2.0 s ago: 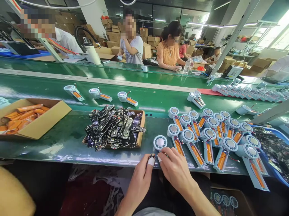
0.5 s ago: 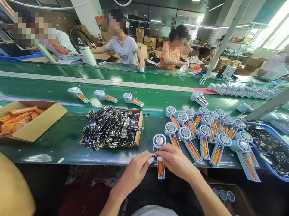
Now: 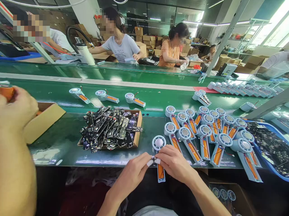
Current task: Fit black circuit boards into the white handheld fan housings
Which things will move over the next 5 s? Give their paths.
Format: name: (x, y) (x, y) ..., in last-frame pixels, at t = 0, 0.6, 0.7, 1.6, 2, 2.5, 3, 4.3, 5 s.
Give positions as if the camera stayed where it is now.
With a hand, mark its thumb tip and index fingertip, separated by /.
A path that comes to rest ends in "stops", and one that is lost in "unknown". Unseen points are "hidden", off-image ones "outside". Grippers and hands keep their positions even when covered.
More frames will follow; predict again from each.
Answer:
black circuit board: (153, 158) (148, 157) (148, 157) (147, 160) (148, 162) (146, 165) (147, 165) (146, 159) (147, 161)
left hand: (150, 160)/(153, 167) (147, 158)/(150, 156) (147, 158)/(149, 157) (153, 159)/(153, 166) (153, 161)/(152, 158) (149, 164)/(152, 155) (148, 165)/(153, 155) (144, 161)/(150, 151) (144, 167)/(157, 157)
right hand: (157, 157)/(154, 160) (173, 161)/(163, 159) (172, 154)/(165, 154) (160, 161)/(150, 160) (160, 157)/(153, 159) (160, 156)/(153, 157) (161, 155)/(154, 157) (169, 154)/(162, 151) (161, 153)/(156, 155)

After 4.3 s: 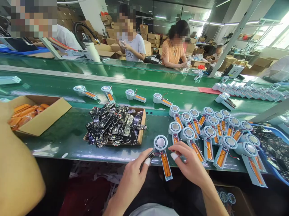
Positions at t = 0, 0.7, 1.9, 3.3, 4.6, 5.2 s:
white handheld fan housing: (163, 155) (162, 155) (163, 150) (159, 154) (163, 152) (158, 147)
black circuit board: (149, 158) (150, 160) (153, 160) (166, 164) (171, 170) (161, 157)
left hand: (147, 160)/(153, 149) (147, 165)/(160, 156) (151, 160)/(159, 156) (159, 153)/(159, 150) (162, 155)/(164, 154) (159, 153)/(153, 142)
right hand: (173, 154)/(166, 151) (164, 152)/(160, 154) (161, 154)/(153, 154) (173, 163)/(170, 166) (167, 169)/(166, 159) (164, 165)/(161, 144)

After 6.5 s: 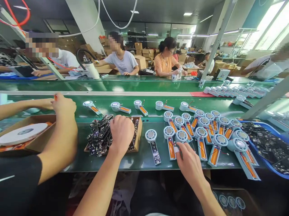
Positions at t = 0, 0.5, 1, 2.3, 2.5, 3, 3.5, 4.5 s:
white handheld fan housing: (170, 142) (170, 141) (171, 151) (167, 149) (169, 152) (169, 153) stops
black circuit board: hidden (134, 131) (155, 164) (160, 155) (160, 156) (159, 156) (153, 158) (157, 156)
left hand: (129, 122)/(130, 125) (133, 127)/(132, 126) (159, 163)/(159, 162) (158, 161)/(163, 159) (157, 160)/(163, 161) (156, 158)/(163, 158) (153, 159)/(157, 154) (160, 158)/(163, 160)
right hand: (178, 149)/(175, 144) (172, 143)/(167, 142) (173, 151)/(169, 151) (167, 156)/(165, 161) (166, 154)/(162, 155) (170, 154)/(165, 152) (171, 151)/(167, 152) (168, 158)/(159, 155)

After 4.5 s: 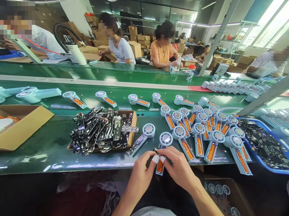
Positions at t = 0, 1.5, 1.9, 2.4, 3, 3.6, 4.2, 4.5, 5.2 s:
black circuit board: (153, 154) (150, 162) (151, 158) (150, 157) (149, 156) (150, 158) (154, 153) (153, 154) (147, 155)
left hand: (156, 157)/(159, 158) (151, 161)/(157, 153) (154, 159)/(160, 155) (150, 159)/(154, 149) (148, 158)/(152, 147) (150, 159)/(154, 152) (151, 162)/(156, 151) (149, 159)/(157, 151) (152, 154)/(155, 150)
right hand: (165, 157)/(155, 154) (161, 152)/(156, 154) (160, 152)/(154, 155) (169, 156)/(162, 157) (161, 150)/(157, 148) (163, 154)/(156, 154) (163, 152)/(157, 157) (162, 150)/(155, 152) (163, 148)/(157, 146)

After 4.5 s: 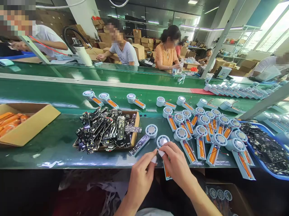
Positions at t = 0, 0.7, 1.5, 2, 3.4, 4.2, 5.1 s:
white handheld fan housing: (144, 139) (144, 139) (144, 139) (144, 139) (144, 139) (144, 139) (163, 130)
white handheld fan housing: (164, 151) (164, 155) (160, 154) (160, 151) (162, 148) (165, 143) (159, 139)
black circuit board: (156, 154) (150, 156) (172, 157) (164, 163) (169, 160) (167, 150) (167, 143)
left hand: (152, 159)/(160, 152) (155, 155)/(158, 151) (166, 157)/(167, 152) (159, 155)/(161, 152) (158, 154)/(159, 145) (160, 150)/(165, 147) (143, 156)/(153, 153)
right hand: (164, 151)/(158, 153) (166, 148)/(160, 147) (169, 160)/(168, 153) (166, 169)/(171, 175) (169, 163)/(166, 148) (169, 162)/(171, 142) (163, 147)/(161, 143)

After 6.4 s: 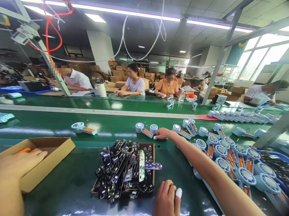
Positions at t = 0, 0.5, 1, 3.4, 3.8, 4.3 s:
white handheld fan housing: (156, 130) (156, 129) (208, 164) (196, 184) stops
white handheld fan housing: (144, 130) (149, 132) (212, 177) (199, 195) (205, 199) (202, 201)
black circuit board: hidden hidden hidden hidden (161, 198) (156, 211)
left hand: (173, 195)/(177, 195) (171, 190)/(177, 195) (160, 178)/(163, 167) unknown
right hand: (155, 138)/(157, 136) (149, 135)/(151, 132) (193, 174)/(196, 183) (173, 209)/(170, 206) (177, 210)/(176, 206) (183, 199)/(177, 200)

